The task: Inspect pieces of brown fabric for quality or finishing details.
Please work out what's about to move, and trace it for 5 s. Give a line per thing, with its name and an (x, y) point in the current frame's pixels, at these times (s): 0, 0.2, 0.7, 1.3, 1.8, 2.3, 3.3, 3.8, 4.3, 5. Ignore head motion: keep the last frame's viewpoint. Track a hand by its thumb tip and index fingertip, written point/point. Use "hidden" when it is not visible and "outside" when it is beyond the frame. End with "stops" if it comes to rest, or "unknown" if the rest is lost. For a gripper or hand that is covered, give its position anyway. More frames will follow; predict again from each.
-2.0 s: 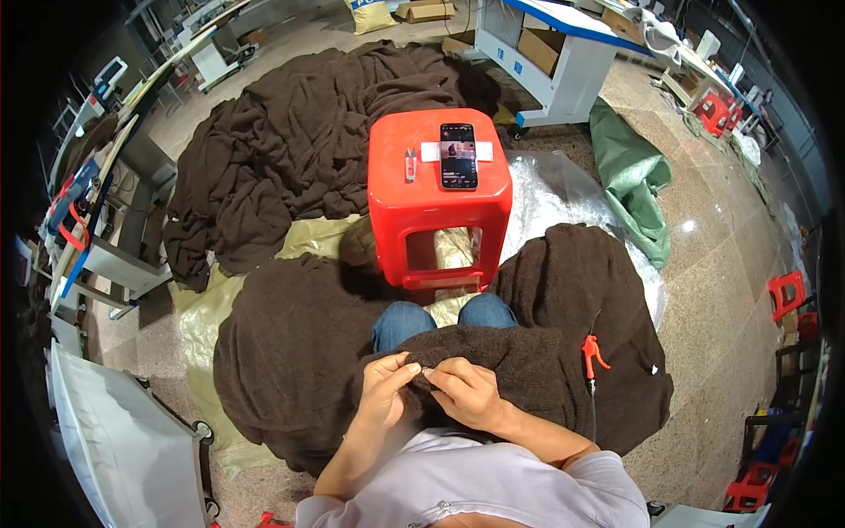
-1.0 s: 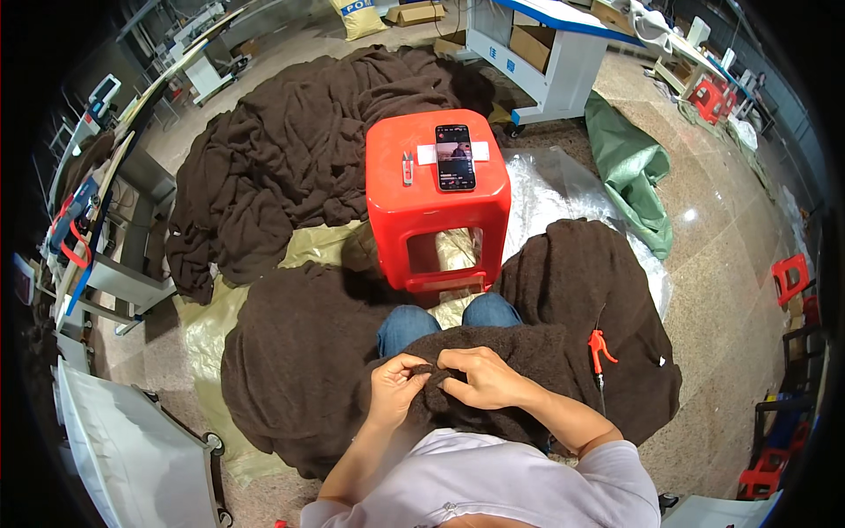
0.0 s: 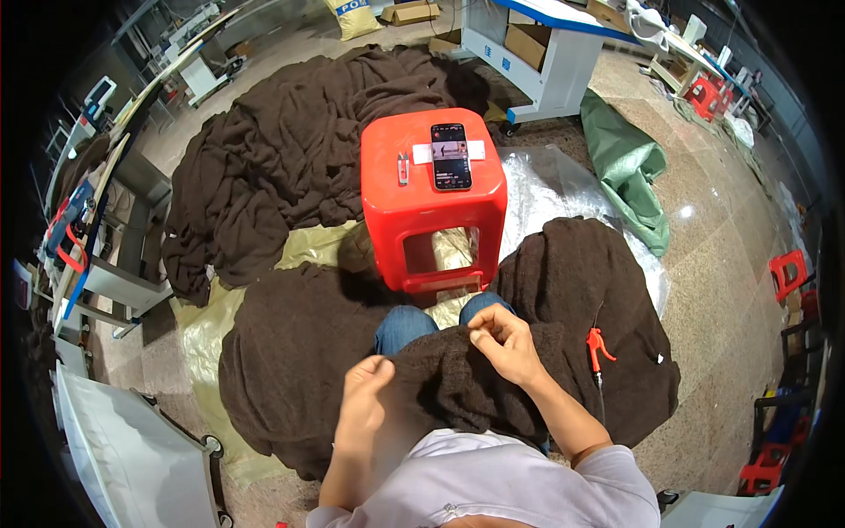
brown knit cardigan: (469, 376) (475, 378) (468, 390) (475, 392) (482, 381) (482, 383) (460, 390) (462, 380) (459, 391) (455, 387)
left hand: (393, 364)/(397, 363) (411, 359)/(411, 359) (427, 364)/(429, 362) (430, 360)/(427, 352) (425, 357)/(425, 345) (413, 346)/(416, 342) (412, 344)/(416, 331) (386, 347)/(397, 341) (431, 352)/(441, 347) (432, 367)/(430, 361)
right hand: (472, 334)/(473, 327) (426, 372)/(425, 328) (448, 336)/(454, 338) (434, 346)/(438, 346) (432, 355)/(437, 349) (428, 363)/(433, 357) (427, 365)/(431, 349) (524, 320)/(519, 305) (460, 364)/(453, 359) (448, 379)/(457, 371)

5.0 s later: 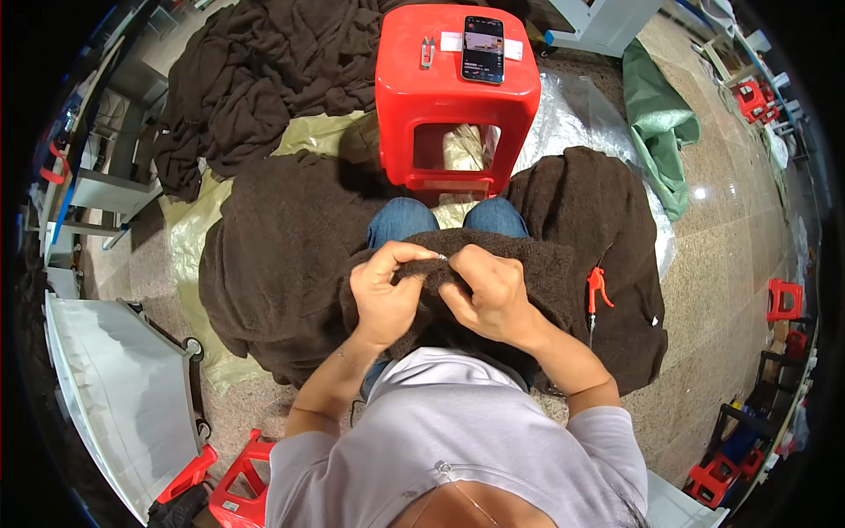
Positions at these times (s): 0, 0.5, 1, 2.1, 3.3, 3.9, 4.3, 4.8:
left hand: (431, 266)/(431, 258) (401, 262)/(413, 246) (409, 249)/(413, 244) (415, 241)/(418, 230) (447, 244)/(459, 240) (438, 270)/(442, 261) (433, 261)/(436, 255) (391, 256)/(399, 251)
right hand: (448, 282)/(461, 274) (492, 240)/(489, 227) (442, 237)/(450, 239) (429, 254)/(434, 253) (473, 265)/(476, 259) (470, 276)/(458, 256) (453, 276)/(462, 270) (501, 232)/(498, 202)

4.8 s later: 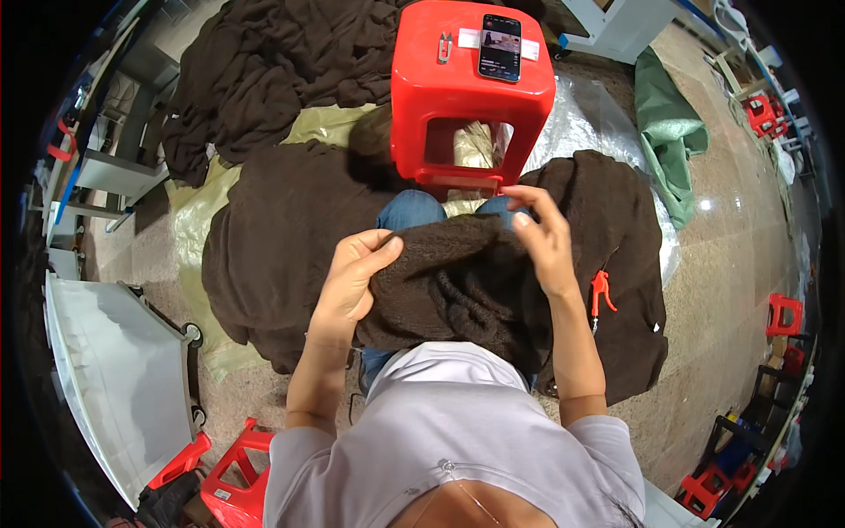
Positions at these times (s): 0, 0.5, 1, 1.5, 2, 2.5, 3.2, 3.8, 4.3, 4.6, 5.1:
brown knit cardigan: (456, 284) (460, 291) (457, 299) (464, 285) (472, 283) (460, 288) (458, 291) (456, 288) (454, 285) (425, 289) hidden
left hand: (402, 246)/(410, 241) (446, 260)/(447, 246) (441, 235)/(433, 235) (398, 216)/(400, 209) (407, 225)/(415, 234) (436, 217)/(445, 233) (441, 247)/(439, 232) (436, 262)/(433, 257) (442, 296)/(458, 225) (373, 262)/(389, 245) unknown
right hand: (513, 227)/(511, 198) (456, 220)/(461, 231) (444, 232)/(455, 238) (536, 253)/(540, 237) (575, 250)/(577, 228) (477, 273)/(470, 256) (470, 253)/(465, 246) (451, 287)/(467, 279) (469, 296)/(454, 276) (485, 307)/(457, 278) (479, 241)/(474, 223)

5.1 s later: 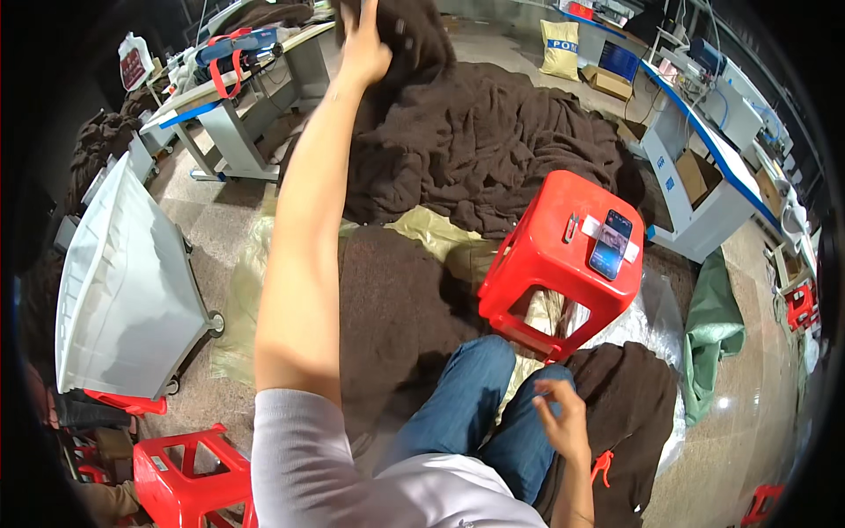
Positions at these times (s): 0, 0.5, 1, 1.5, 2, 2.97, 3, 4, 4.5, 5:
brown knit cardigan: (403, 46) (403, 150) stops
brown knit cardigan: (383, 317) (383, 317) (383, 317) (383, 317) (383, 317) (357, 332) (355, 334) (401, 336) (482, 392) (501, 422)
left hand: (396, 39)/(387, 1) (383, 350)/(377, 322) (408, 400)/(406, 383) (370, 412)/(351, 373) (361, 408)/(336, 380) (313, 365)/(312, 353) (321, 361)/(320, 349) (424, 356)/(420, 354) (377, 361)/(386, 356) (457, 417)/(459, 397)
right hand: (542, 400)/(546, 385) (718, 465)/(718, 369) outside outside/(706, 526) outside/(726, 513) (488, 405)/(487, 385) (481, 405)/(482, 383) (471, 364)/(478, 343) (666, 525)/(668, 513) (720, 526)/(729, 516)

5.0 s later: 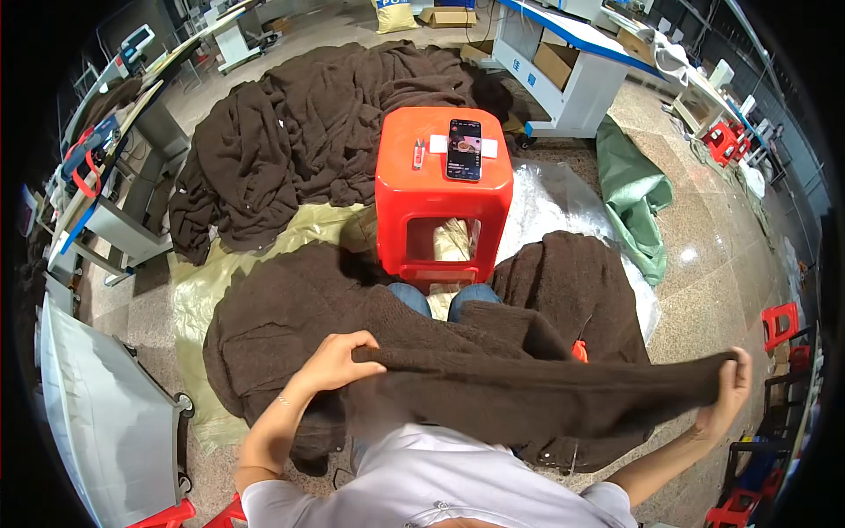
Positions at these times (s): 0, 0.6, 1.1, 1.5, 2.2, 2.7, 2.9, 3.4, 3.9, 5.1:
brown knit cardigan: (422, 359) (417, 352) (404, 340) (402, 338) (400, 346) (397, 351) (403, 351) (408, 339) stops
left hand: (379, 374)/(373, 355) (402, 348)/(398, 329) (412, 356)/(414, 345) (395, 334)/(395, 322) (405, 306)/(406, 301) (409, 328)/(412, 316) (410, 335)/(407, 323) (411, 331)/(406, 326) (416, 341)/(410, 331) (392, 335)/(394, 324)
right hand: (731, 362)/(735, 349) (419, 447)/(402, 442) (436, 377)/(426, 366) (426, 370)/(415, 356) (428, 366)/(428, 351) (433, 340)/(427, 328) (431, 342)/(424, 323) (420, 348)/(434, 345) (428, 352)/(433, 347) (462, 309)/(468, 307)

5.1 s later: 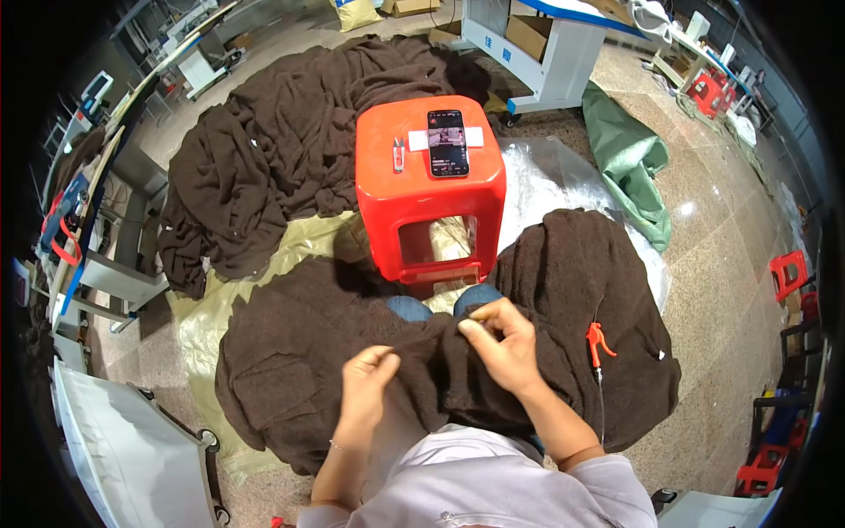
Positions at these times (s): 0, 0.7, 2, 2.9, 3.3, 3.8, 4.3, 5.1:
brown knit cardigan: (416, 363) (419, 362) (426, 366) (426, 375) (429, 372) stops
left hand: (398, 360)/(398, 348) (409, 367)/(405, 362) (426, 340)/(429, 325) (425, 327)/(433, 320) (439, 345)/(437, 334) (432, 353)/(433, 347) (401, 363)/(402, 356) (454, 365)/(449, 357)
right hand: (467, 326)/(473, 322) (447, 363)/(456, 357) (451, 358)/(459, 343) (484, 352)/(480, 343) (465, 347)/(454, 336) (450, 360)/(455, 355) (492, 313)/(489, 307) (463, 373)/(464, 364)

